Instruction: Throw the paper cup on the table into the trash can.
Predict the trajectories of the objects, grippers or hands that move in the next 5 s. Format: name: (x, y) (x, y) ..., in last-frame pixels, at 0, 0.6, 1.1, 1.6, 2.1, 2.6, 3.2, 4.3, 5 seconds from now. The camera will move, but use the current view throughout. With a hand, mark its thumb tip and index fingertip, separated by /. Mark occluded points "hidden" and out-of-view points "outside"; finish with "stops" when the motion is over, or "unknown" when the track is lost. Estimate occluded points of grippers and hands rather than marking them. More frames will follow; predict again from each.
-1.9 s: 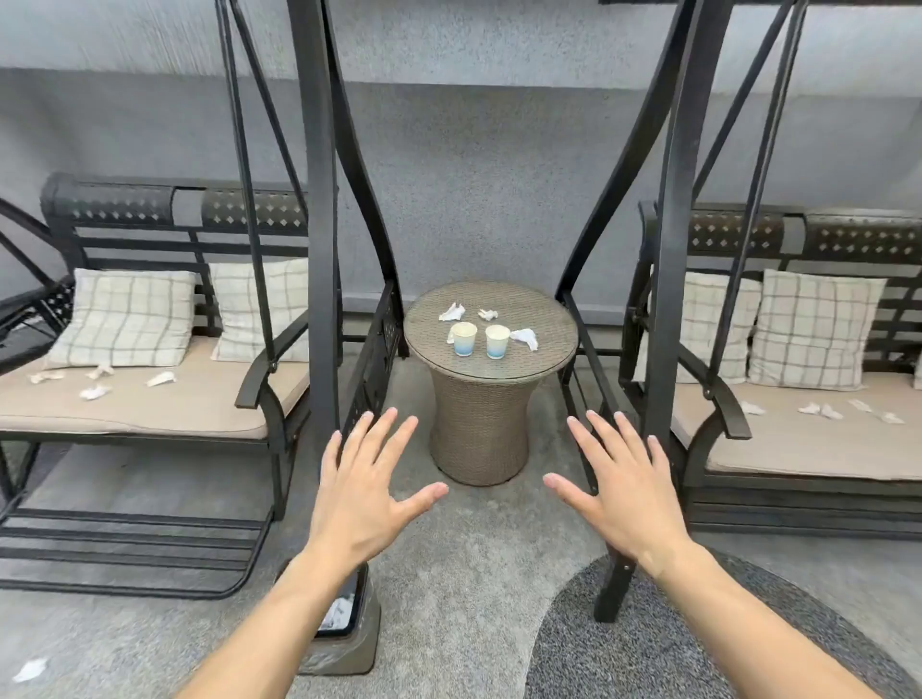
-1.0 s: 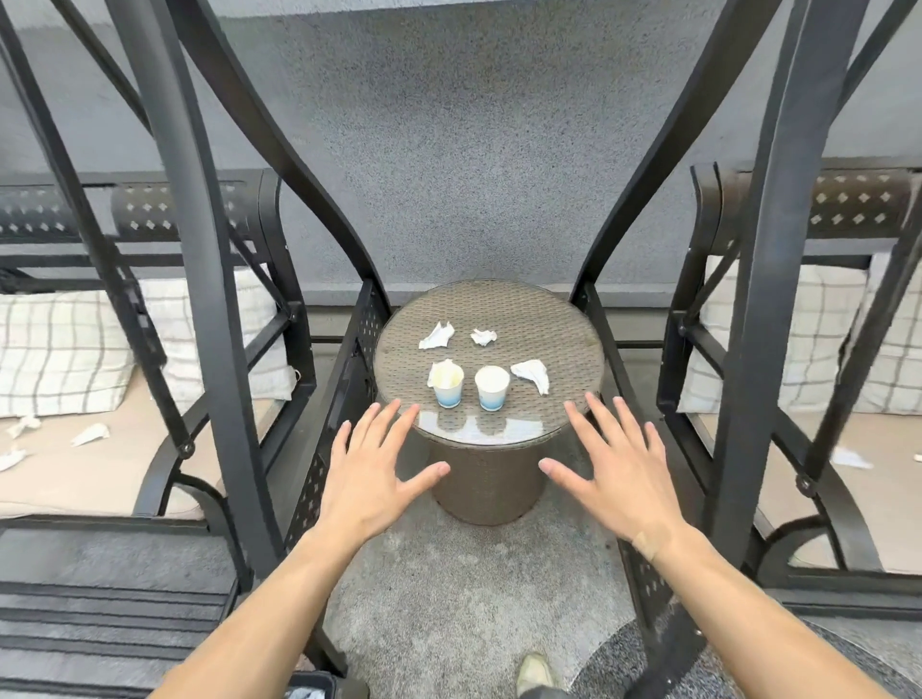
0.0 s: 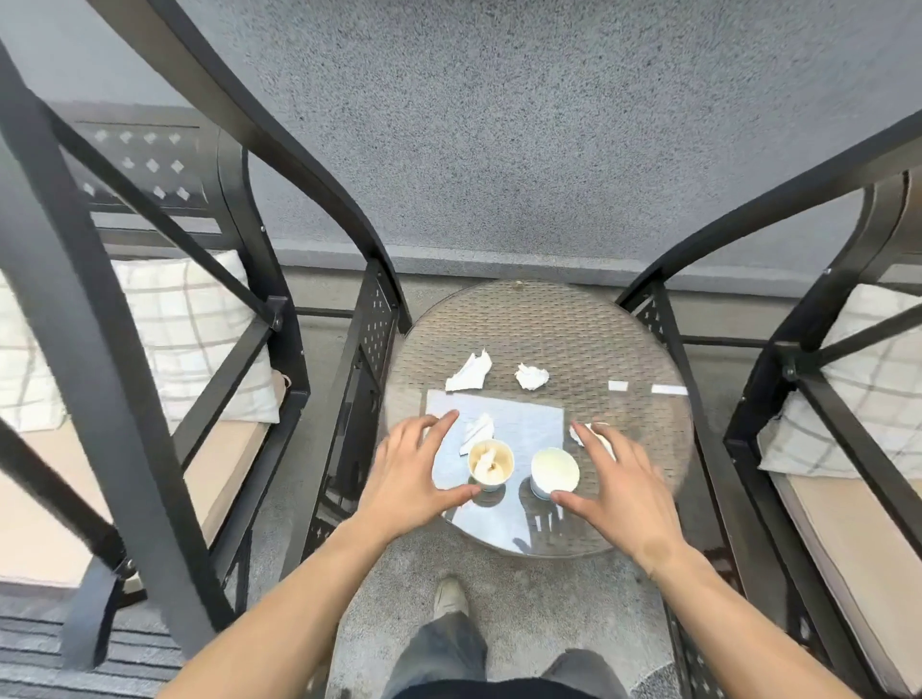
stained paper cup: (491, 466) (491, 466) (493, 472) (442, 520) outside outside outside outside outside
white and blue paper cup: (553, 473) (553, 473) (545, 479) (496, 493) (334, 645) outside outside outside outside
left hand: (479, 486)/(453, 410) (498, 492)/(508, 430) (494, 494)/(496, 441) (454, 547)/(428, 491) outside outside outside outside outside
right hand: (549, 494)/(578, 420) (550, 496)/(560, 427) (547, 497)/(541, 443) (502, 524)/(476, 468) (345, 698)/(290, 642) outside outside outside outside

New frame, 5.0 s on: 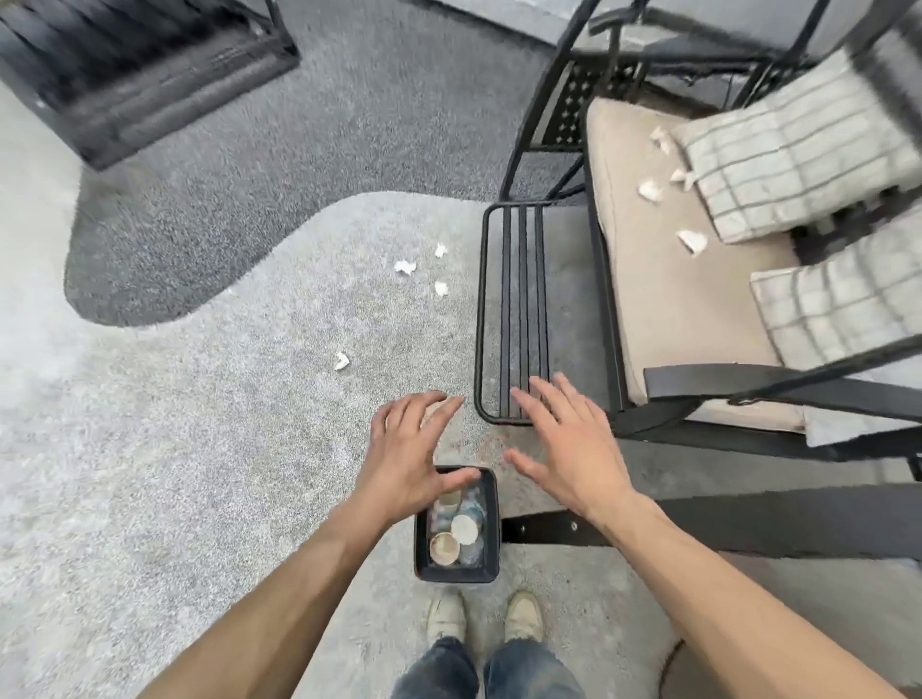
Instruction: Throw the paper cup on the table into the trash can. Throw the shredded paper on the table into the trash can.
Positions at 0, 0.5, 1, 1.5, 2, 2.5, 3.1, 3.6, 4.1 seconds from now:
left hand: (482, 468)/(459, 390) (628, 502)/(625, 388) outside outside outside outside outside outside outside
right hand: (511, 449)/(521, 385) (682, 502)/(718, 416) outside outside outside outside outside outside outside

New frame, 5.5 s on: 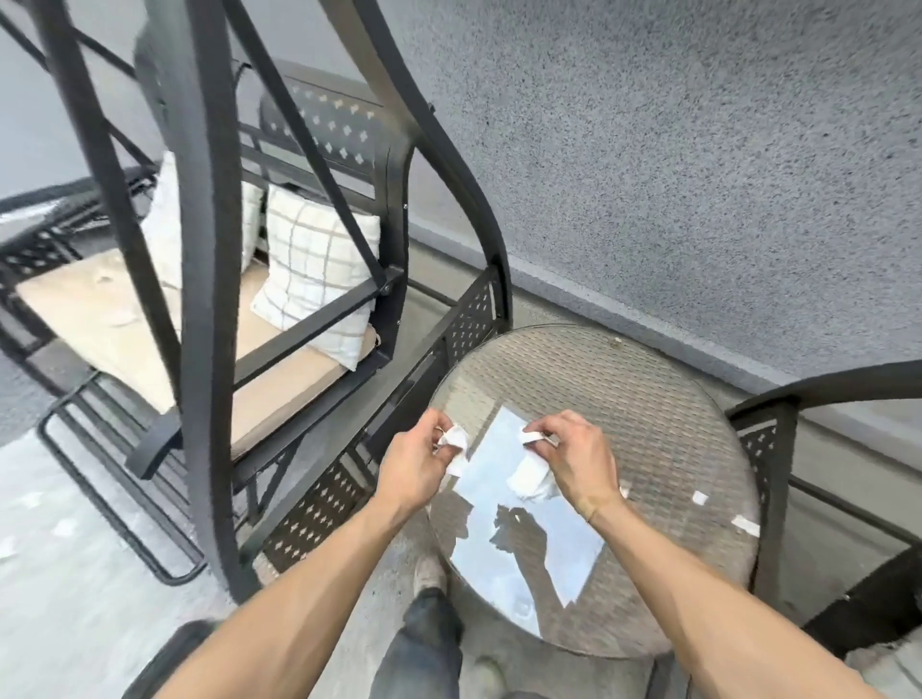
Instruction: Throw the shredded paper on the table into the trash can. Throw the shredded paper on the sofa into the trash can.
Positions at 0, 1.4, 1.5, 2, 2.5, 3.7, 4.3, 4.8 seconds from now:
small white tissue scraps: (454, 447) outside outside outside outside hidden hidden hidden
long white tissue scraps: (533, 468) outside outside (159, 677) (214, 684) hidden hidden hidden
left hand: (459, 445)/(450, 433) outside outside outside outside outside unknown
right hand: (526, 443)/(524, 435) outside outside (124, 673)/(126, 666) (204, 682)/(191, 679) outside outside unknown

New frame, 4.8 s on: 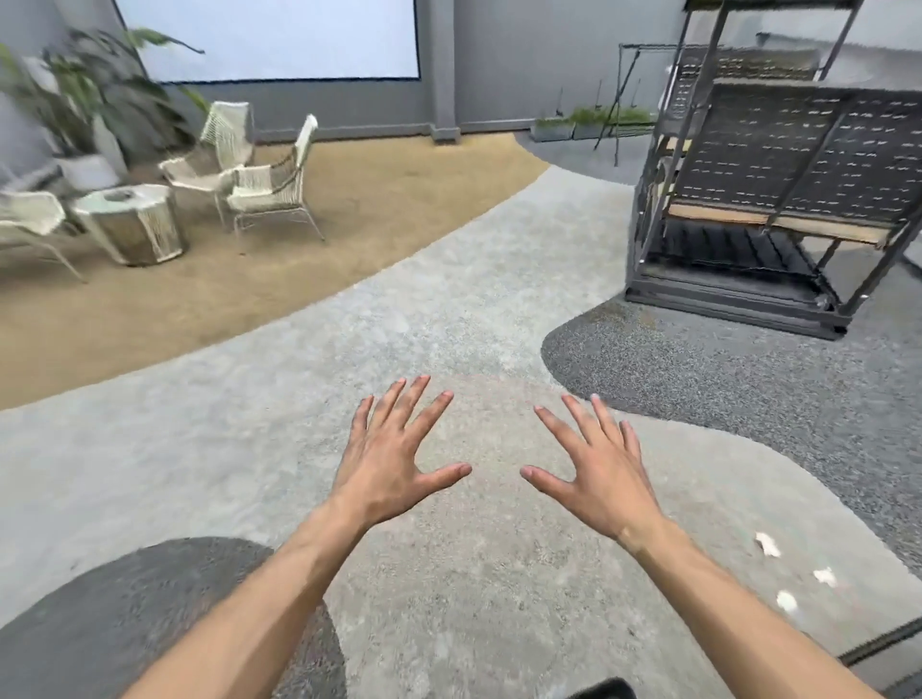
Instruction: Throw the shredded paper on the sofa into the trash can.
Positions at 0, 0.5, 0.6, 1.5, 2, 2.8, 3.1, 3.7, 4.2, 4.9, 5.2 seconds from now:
left hand: (465, 466)/(446, 388) (135, 503)/(79, 436) (40, 526)/outside outside outside unknown
right hand: (526, 468)/(541, 404) (195, 464)/(196, 395) (104, 475)/(103, 405) outside outside unknown

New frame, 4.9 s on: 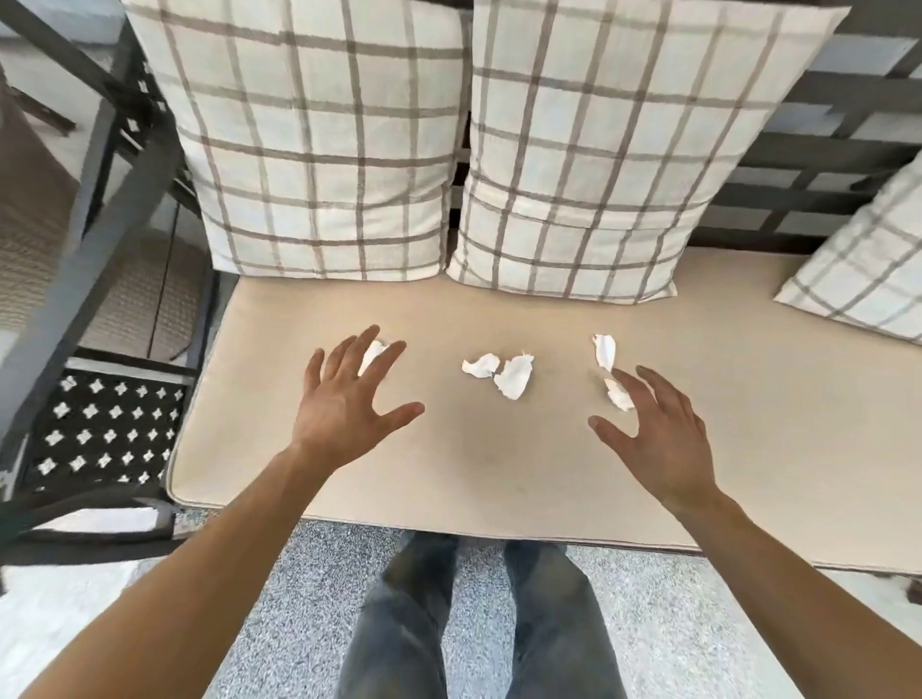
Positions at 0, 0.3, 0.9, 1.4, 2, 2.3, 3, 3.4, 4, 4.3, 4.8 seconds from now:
crumpled white paper scraps: (375, 353) (375, 353) (389, 371) (476, 369) (469, 363) (452, 372) (419, 351) (336, 289) outside hidden hidden
crumpled white paper scraps: (618, 393) (618, 393) (622, 396) (607, 375) (548, 381) (508, 385) (485, 358) (431, 276) (83, 385) outside hidden
left hand: (418, 403)/(395, 346) (387, 397)/(374, 352) (379, 371)/(389, 367) (484, 374)/(503, 358) (467, 367)/(465, 367) (453, 376)/(449, 376) (411, 359)/(419, 356) (327, 313)/(331, 297) outside unknown
right hand: (596, 420)/(618, 375) (608, 410)/(612, 377) (620, 401)/(612, 381) (603, 381)/(595, 336) (545, 389)/(527, 344) (518, 399)/(507, 393) (472, 352)/(474, 356) (434, 284)/(424, 262) (116, 399)/(22, 388) outside unknown

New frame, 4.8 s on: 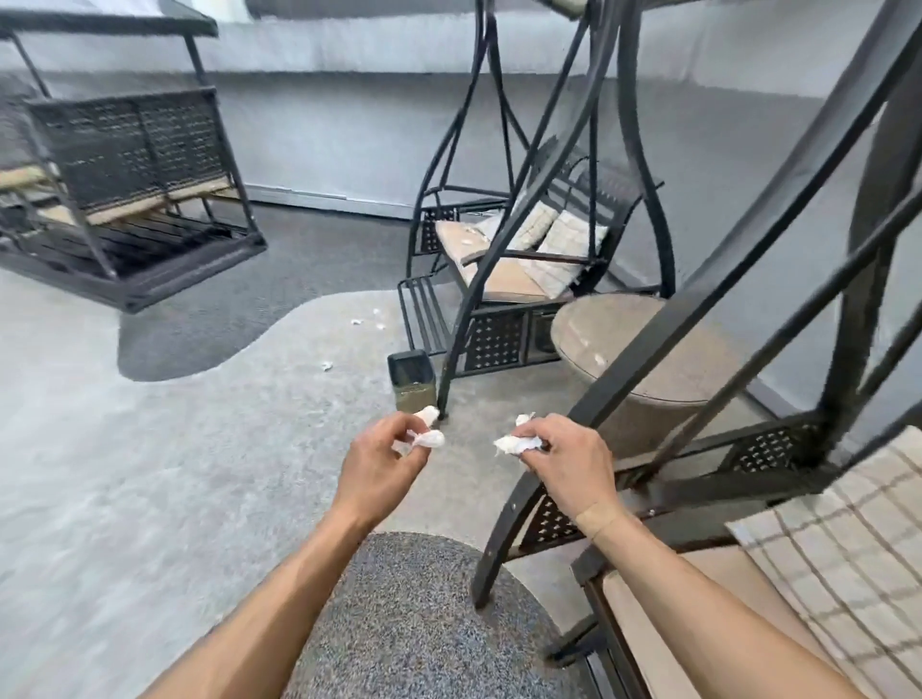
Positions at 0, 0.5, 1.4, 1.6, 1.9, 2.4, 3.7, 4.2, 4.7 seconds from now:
crumpled white paper scraps: (428, 429) (264, 381) (321, 278) (326, 266) (323, 241) (340, 229) (401, 272) (407, 348) (406, 347)
crumpled white paper scraps: (517, 441) (339, 375) (380, 272) (379, 263) (368, 241) (373, 231) (421, 278) (421, 353) (414, 351)
left hand: (418, 442)/(418, 434) (270, 392)/(265, 387) (325, 285)/(322, 282) (329, 272)/(326, 269) (326, 250)/(323, 245) (343, 235)/(341, 231) (400, 280)/(401, 277) (406, 352)/(406, 353) (404, 361)/(405, 364)
right hand: (509, 446)/(504, 431) (343, 386)/(339, 374) (382, 280)/(377, 270) (381, 269)/(377, 261) (370, 249)/(368, 242) (377, 239)/(374, 233) (422, 289)/(424, 287) (422, 360)/(425, 361) (420, 368)/(425, 367)

